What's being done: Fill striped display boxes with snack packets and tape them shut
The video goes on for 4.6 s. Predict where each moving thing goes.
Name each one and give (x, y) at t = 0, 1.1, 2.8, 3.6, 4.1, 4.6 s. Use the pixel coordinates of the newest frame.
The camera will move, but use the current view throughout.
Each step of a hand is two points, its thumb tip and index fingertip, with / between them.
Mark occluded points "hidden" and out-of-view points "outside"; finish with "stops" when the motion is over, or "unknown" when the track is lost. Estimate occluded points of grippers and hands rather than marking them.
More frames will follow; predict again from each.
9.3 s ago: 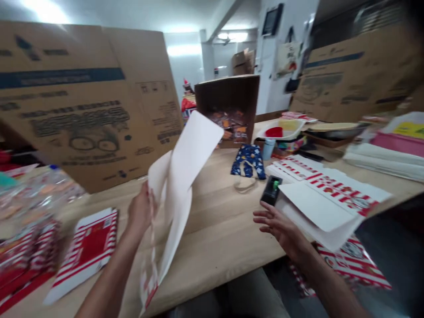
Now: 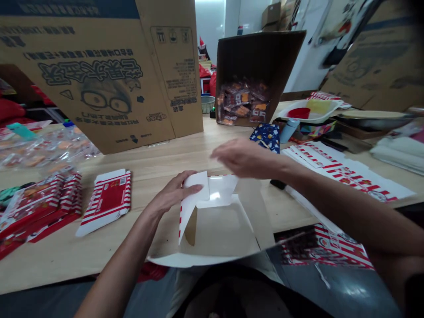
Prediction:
red-and-white striped folding box with white interior: (212, 221) (229, 220) (223, 196) (228, 192) (227, 195) (223, 187)
left hand: (204, 187)/(202, 176) (175, 179)/(178, 170) (208, 211)/(189, 184) (215, 184)/(210, 163) (214, 188)/(209, 169) (206, 181)/(199, 164)
right hand: (221, 165)/(213, 161) (249, 195)/(237, 183) (247, 224)/(231, 187) (231, 228)/(218, 213) (227, 168)/(217, 147) (237, 159)/(237, 147)

